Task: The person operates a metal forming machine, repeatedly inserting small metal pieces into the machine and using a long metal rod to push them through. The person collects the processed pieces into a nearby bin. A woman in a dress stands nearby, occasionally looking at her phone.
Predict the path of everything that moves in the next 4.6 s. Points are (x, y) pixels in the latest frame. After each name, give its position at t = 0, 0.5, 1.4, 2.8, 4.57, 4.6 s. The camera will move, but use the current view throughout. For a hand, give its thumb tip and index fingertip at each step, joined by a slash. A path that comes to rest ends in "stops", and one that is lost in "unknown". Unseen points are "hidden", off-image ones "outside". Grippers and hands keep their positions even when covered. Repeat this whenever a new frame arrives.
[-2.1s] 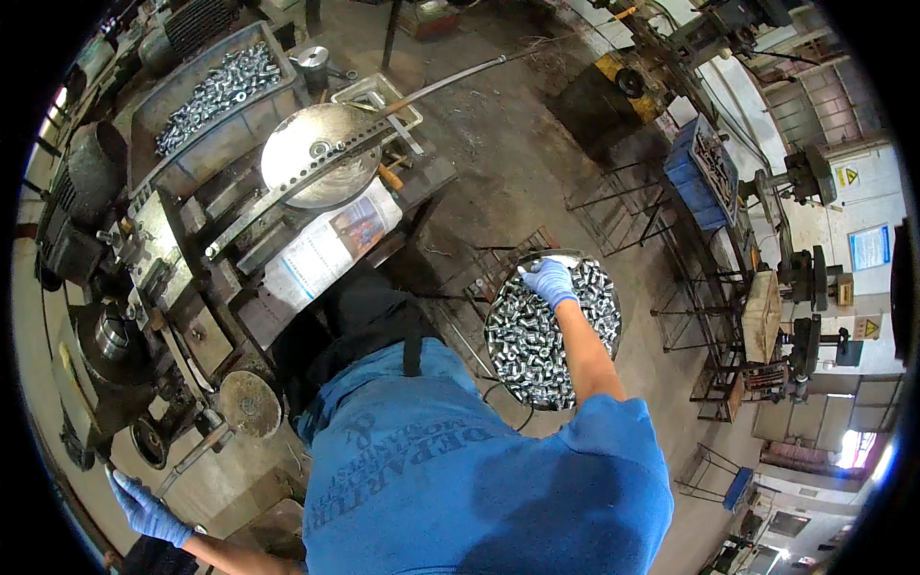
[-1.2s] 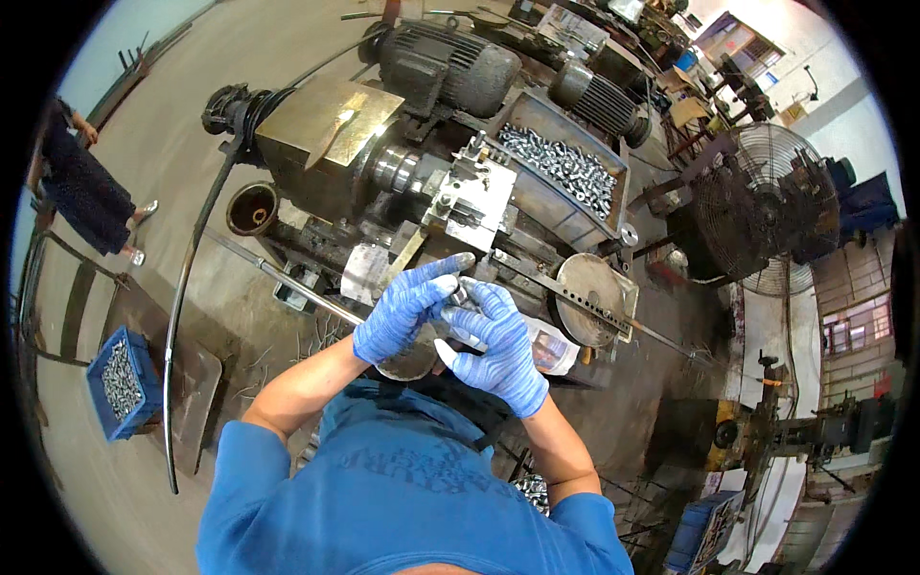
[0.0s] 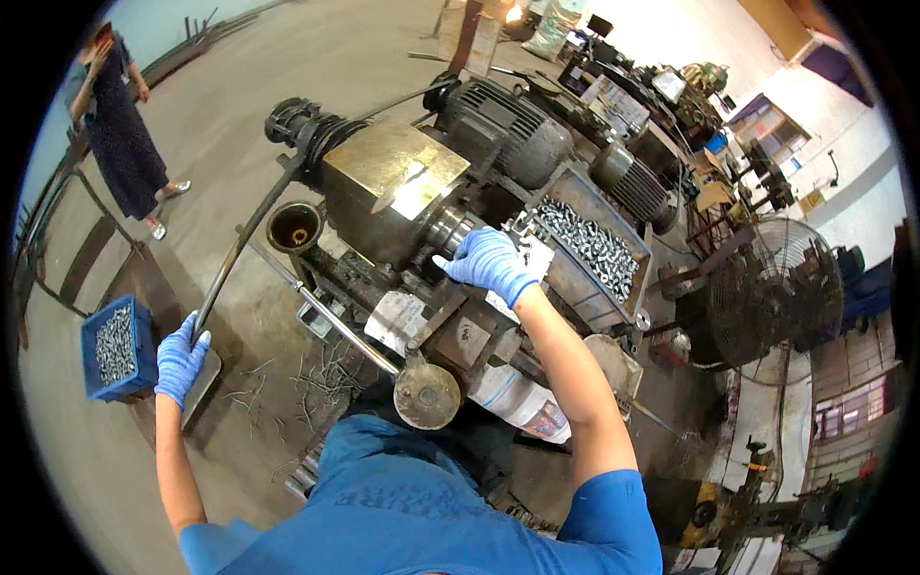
long curved metal lever: (218, 283) (184, 241) (197, 264) stops
long perforated steel lever: (624, 395) (624, 395) (624, 395) (605, 431) stops
steel tool holder slide: (529, 259) (529, 259) (529, 259) (504, 265) stops
left hand: (205, 334)/(194, 312) (159, 270)/(160, 257) (292, 304)/(290, 296) (272, 243)/(271, 249) stops
right hand: (439, 264)/(469, 264) (442, 262)/(477, 268) (640, 416)/(654, 405) (598, 544)/(598, 555) (588, 549)/(587, 563) (588, 548)/(587, 563)

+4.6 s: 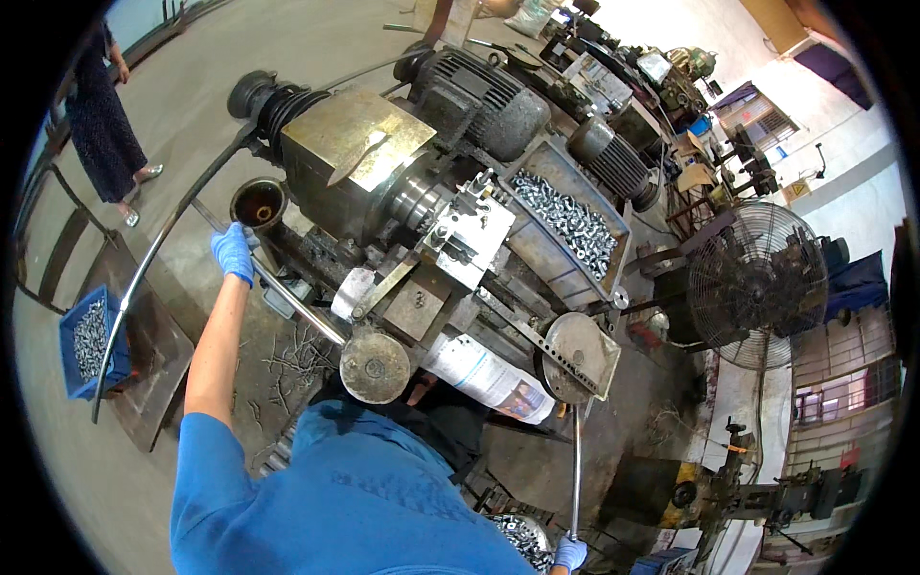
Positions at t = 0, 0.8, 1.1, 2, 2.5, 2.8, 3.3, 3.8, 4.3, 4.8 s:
long curved metal lever: (151, 254) (151, 254) (151, 254) (151, 254) (151, 254) (151, 254) (151, 254) (151, 254) (158, 238) (188, 262)
long perforated steel lever: (578, 413) (576, 414) (575, 414) (574, 415) (574, 415) (594, 396) (598, 391) (603, 384) stops
steel tool holder slide: (470, 237) (471, 237) (470, 237) (471, 234) (471, 236) (476, 242) (490, 240) stops
small silver metal fitting: (448, 220) (448, 220) (448, 220) (448, 220) (448, 220) (448, 220) (448, 220) (448, 220) (480, 222) (508, 223)
left hand: (237, 219)/(239, 224) (236, 220)/(239, 224) (233, 220)/(236, 225) (236, 220)/(240, 223) (234, 220)/(238, 224) (236, 228)/(238, 232) (281, 292)/(266, 282) (285, 300)/(275, 296) (167, 217)/(164, 214) (202, 270)/(183, 271)
right hand: (566, 531)/(566, 545) (564, 531)/(562, 545) (562, 531)/(561, 546) (560, 534)/(558, 551) (568, 460)/(590, 460) (616, 418)/(627, 420) (619, 398)/(644, 394) (613, 380)/(626, 376) (406, 231)/(432, 236) (402, 227)/(434, 233)

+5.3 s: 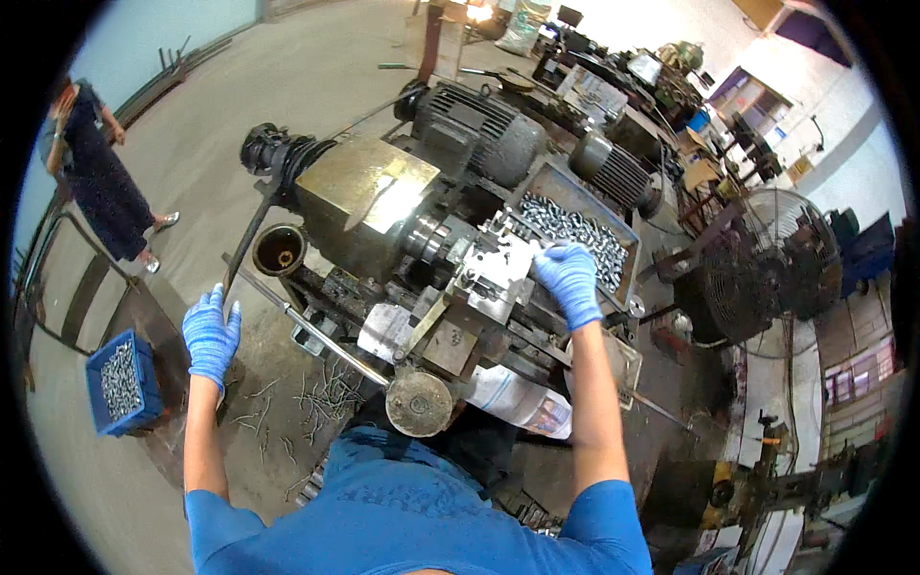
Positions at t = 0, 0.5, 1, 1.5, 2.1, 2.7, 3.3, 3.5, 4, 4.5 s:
long curved metal lever: (230, 282) (265, 293) (265, 293) (265, 293) (265, 293) (265, 293) (265, 293) (265, 293) (202, 323) (167, 271)
small silver metal fitting: hidden hidden hidden (552, 533) (532, 407) (487, 357) (455, 247) hidden hidden hidden
left hand: (237, 304)/(218, 285) (314, 282)/(310, 281) (311, 273)/(306, 272) (317, 275)/(311, 276) (505, 393)/(514, 362) (484, 346)/(497, 329) (198, 282)/(197, 267) (184, 308)/(179, 295) (197, 364)/(187, 351) (148, 299)/(147, 283)
right hand: (531, 252)/(543, 254) (639, 451)/(646, 453) (540, 540)/(552, 549) (550, 528)/(553, 539) (498, 451)/(526, 423) (460, 398)/(477, 369) (427, 270)/(454, 269) (424, 267)/(452, 266) (421, 269)/(455, 270) (423, 270)/(460, 272)

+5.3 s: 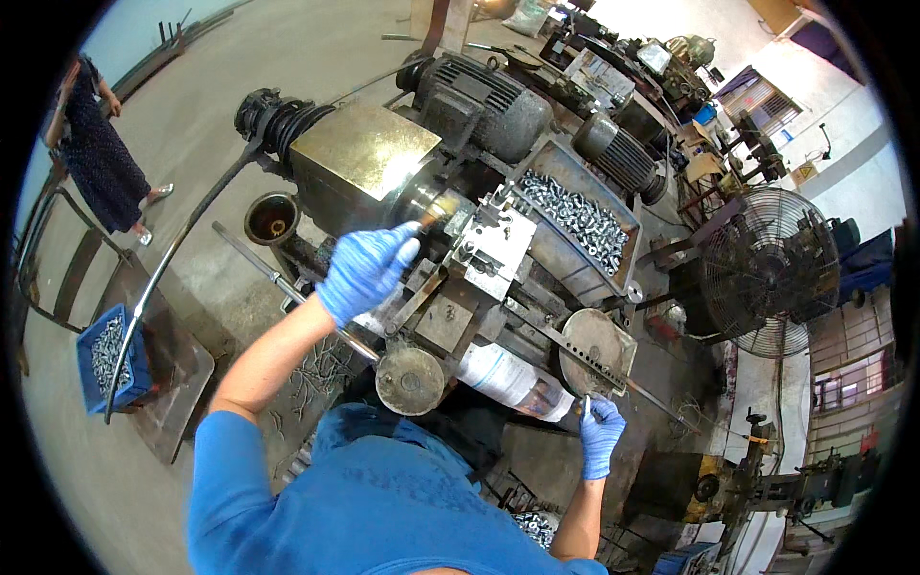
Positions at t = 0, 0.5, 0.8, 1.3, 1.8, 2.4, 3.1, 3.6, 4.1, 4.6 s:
long perforated steel lever: (621, 381) (621, 381) (621, 381) (610, 399) (599, 403) (602, 411) stops
wooden-handled paintbrush: (421, 224) (387, 199) (360, 174) stops
steel tool holder slide: (493, 247) (493, 247) (493, 247) (485, 238) (475, 241) stops
left hand: (411, 245)/(412, 225) (378, 229)/(379, 210) (334, 202)/(336, 171) (286, 310)/(281, 311) (230, 268)/(232, 273) (252, 239)/(248, 246) stops
right hand: (584, 401)/(588, 401) (604, 397)/(606, 395) (637, 390)/(653, 380) (618, 437)/(627, 445) (613, 504)/(615, 517) (600, 526)/(597, 540) (596, 529)/(595, 543) (593, 529)/(590, 545) (592, 531)/(588, 547) (587, 536)/(588, 547)

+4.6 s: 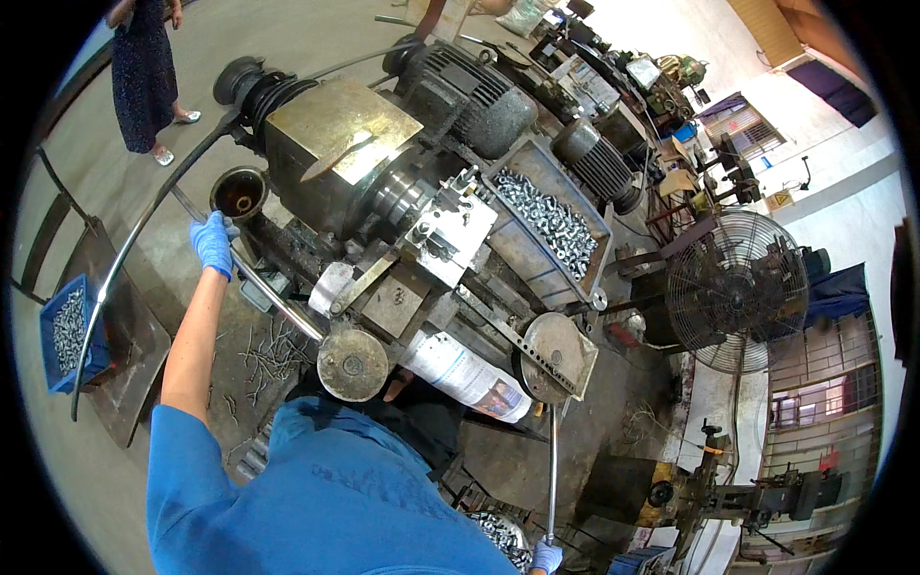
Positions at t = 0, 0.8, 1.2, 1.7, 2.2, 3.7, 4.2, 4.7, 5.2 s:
long curved metal lever: (129, 243) (129, 243) (129, 243) (129, 243) (129, 243) (129, 243) (129, 243) (160, 268) (158, 244)
long perforated steel lever: (555, 414) (552, 415) (550, 412) (551, 413) (573, 394) (582, 379) stops
left hand: (216, 210)/(216, 213) (217, 207)/(216, 212) (209, 213)/(209, 218) (214, 209)/(214, 215) (215, 215)/(221, 224) (239, 296)/(237, 290) (186, 244)/(185, 234) (174, 277)/(155, 279) (196, 233)/(182, 201)
right hand: (540, 538)/(541, 549) (540, 536)/(531, 553) (538, 534)/(535, 550) (536, 524)/(545, 533) (599, 421)/(616, 421) (453, 270)/(435, 275) (425, 234)/(437, 233) (385, 216)/(414, 221) (411, 208)/(432, 222)

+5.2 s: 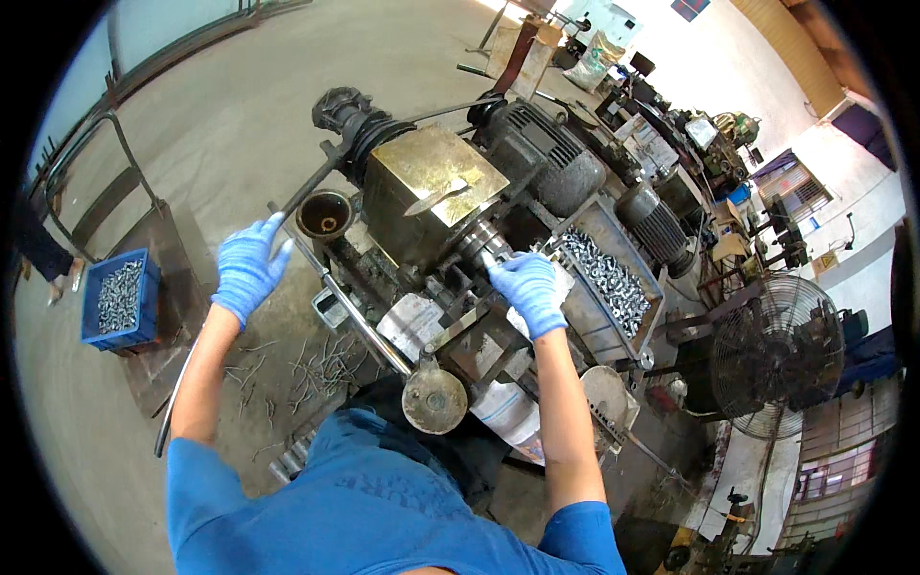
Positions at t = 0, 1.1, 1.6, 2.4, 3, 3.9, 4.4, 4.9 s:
wooden-handled paintbrush: (437, 197) (457, 271) (398, 156) (424, 178) (440, 192) stops
small silver metal fitting: hidden hidden hidden hidden (546, 411) (483, 320) (493, 309) (508, 262)
left hand: (288, 244)/(277, 212) (456, 284)/(458, 270) (389, 178)/(388, 154) (391, 267)/(393, 253) (520, 395)/(510, 377) (491, 331)/(475, 323) (492, 321)/(473, 316) (345, 207)/(341, 217)
right hand: (492, 256)/(508, 272) (605, 434)/(610, 428) (579, 562)/(577, 568) (510, 572)/outside (512, 444)/(537, 421) (467, 367)/(478, 338) (464, 360)/(484, 328) (478, 287)/(501, 284)

